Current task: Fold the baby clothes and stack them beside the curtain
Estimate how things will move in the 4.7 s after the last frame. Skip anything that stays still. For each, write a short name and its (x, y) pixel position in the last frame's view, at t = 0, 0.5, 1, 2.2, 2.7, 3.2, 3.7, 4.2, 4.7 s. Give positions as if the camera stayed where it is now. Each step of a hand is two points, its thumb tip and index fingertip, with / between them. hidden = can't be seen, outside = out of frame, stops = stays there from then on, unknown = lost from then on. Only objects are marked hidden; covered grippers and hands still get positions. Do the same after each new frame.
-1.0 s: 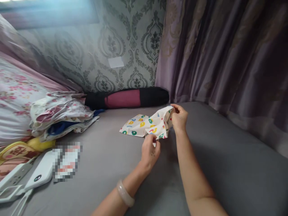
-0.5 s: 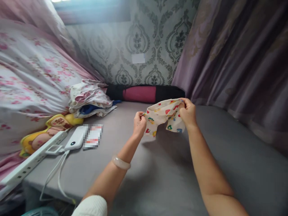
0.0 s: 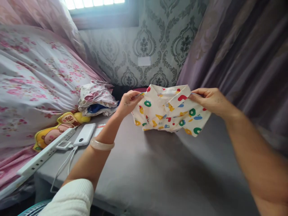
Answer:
white baby shirt with colorful letters: (167, 112) (166, 110) (176, 89) (176, 96) (174, 99) (177, 95) (176, 100) (179, 112) (169, 143)
left hand: (143, 97)/(143, 96) (149, 64)/(147, 66) (155, 69)/(153, 69) (159, 70)/(158, 71) (154, 71)/(155, 71) (153, 67)/(156, 68) (150, 67)/(152, 67) (139, 59)/(138, 60) (142, 84)/(143, 84)
right hand: (187, 96)/(186, 96) (202, 73)/(201, 75) (203, 64)/(203, 68) (209, 78)/(203, 83) (200, 71)/(197, 76) (208, 64)/(204, 64) (210, 70)/(207, 69) (245, 66)/(232, 64) unknown

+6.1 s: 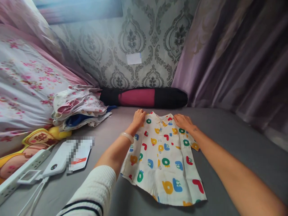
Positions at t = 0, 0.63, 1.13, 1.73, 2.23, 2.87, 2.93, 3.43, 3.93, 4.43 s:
left hand: (144, 116)/(146, 115) (143, 117)/(141, 119) (130, 121)/(130, 122) (130, 119)/(128, 119) (151, 117)/(152, 117) (150, 117)/(153, 115) (150, 117)/(153, 115) (126, 123)/(123, 124) (127, 147)/(123, 152) (129, 155)/(125, 161)
right hand: (174, 117)/(174, 120) (175, 117)/(175, 123) (185, 126)/(185, 125) (196, 129)/(196, 129) (169, 118)/(169, 120) (171, 118)/(169, 116) (171, 119)/(168, 116) (197, 131)/(200, 127) (195, 155)/(197, 162) (189, 170)/(199, 181)

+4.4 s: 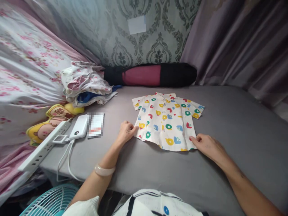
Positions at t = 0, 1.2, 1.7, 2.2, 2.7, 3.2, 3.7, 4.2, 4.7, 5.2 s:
left hand: (137, 127)/(134, 131) (143, 107)/(142, 103) (140, 110)/(143, 107) (154, 117)/(157, 113) (184, 119)/(185, 116) (188, 116)/(184, 113) (209, 118)/(201, 111) (197, 110)/(197, 111) (183, 99)/(183, 101) (170, 103)/(168, 101)
right hand: (191, 138)/(198, 146) (176, 118)/(177, 113) (172, 118)/(175, 111) (196, 119)/(194, 121) (192, 128)/(196, 134) (195, 127)/(196, 131) (194, 136)/(199, 142) (196, 142)/(198, 144) (193, 142)/(195, 140) (189, 133)/(188, 136)

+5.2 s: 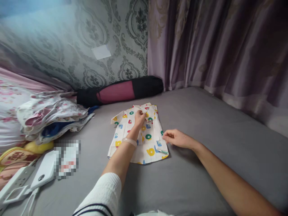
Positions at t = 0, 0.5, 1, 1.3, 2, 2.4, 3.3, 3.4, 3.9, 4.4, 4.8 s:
left hand: (146, 113)/(144, 111) (144, 116)/(142, 110) (144, 117)/(145, 110) (144, 118)/(144, 108) (146, 119)/(149, 112) (146, 117)/(149, 113) (140, 129)/(142, 123) (137, 135)/(139, 128) (132, 144)/(130, 135) (130, 148)/(135, 144) (131, 147)/(133, 149)
right hand: (162, 138)/(164, 141) (156, 132)/(156, 124) (151, 122)/(153, 116) (152, 115)/(152, 111) (156, 109)/(154, 106) (154, 107)/(154, 106) (145, 112)/(149, 107) (145, 112)/(149, 108) (145, 115)/(149, 110) (147, 129)/(148, 121) (145, 128)/(146, 125)

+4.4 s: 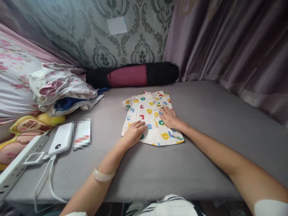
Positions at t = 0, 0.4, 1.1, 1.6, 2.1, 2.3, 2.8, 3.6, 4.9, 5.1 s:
white baby shirt with colorful letters: (151, 119) (151, 119) (151, 119) (151, 119) (151, 120) (152, 121) (152, 118) (152, 118) (157, 120) (157, 120)
left hand: (145, 131)/(148, 128) (147, 130)/(147, 132) (142, 127)/(142, 121) (135, 124)/(138, 121) (129, 122)/(129, 121) (129, 122)/(128, 123) (127, 122)/(125, 123) (127, 123)/(125, 124) (142, 124)/(142, 126) (142, 123)/(143, 125)
right hand: (160, 115)/(160, 108) (160, 114)/(159, 112) (156, 98)/(159, 95) (153, 97)/(156, 94) (147, 99)/(150, 95) (145, 99)/(147, 97) (120, 102)/(123, 101) (131, 99)/(131, 98) (151, 98)/(150, 96) (152, 99)/(150, 97)

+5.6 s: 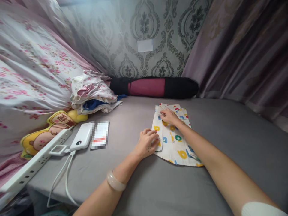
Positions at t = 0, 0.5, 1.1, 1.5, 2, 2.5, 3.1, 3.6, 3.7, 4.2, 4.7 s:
left hand: (158, 140)/(160, 138) (157, 138)/(159, 137) (156, 138)/(159, 139) (155, 138)/(158, 138) (156, 138)/(159, 139) (156, 138)/(159, 139) (157, 139)/(160, 139) (158, 140)/(160, 140) (158, 141)/(160, 140) (161, 145)/(163, 141) (163, 148)/(165, 142)
right hand: (162, 115)/(160, 113) (155, 109)/(156, 106) (155, 110)/(157, 106) (157, 109)/(158, 106) (155, 110)/(156, 107) (154, 110)/(155, 108) (159, 110)/(160, 107) (170, 109)/(170, 106) (172, 110)/(173, 107) (172, 111)/(173, 109) (165, 115)/(169, 111)

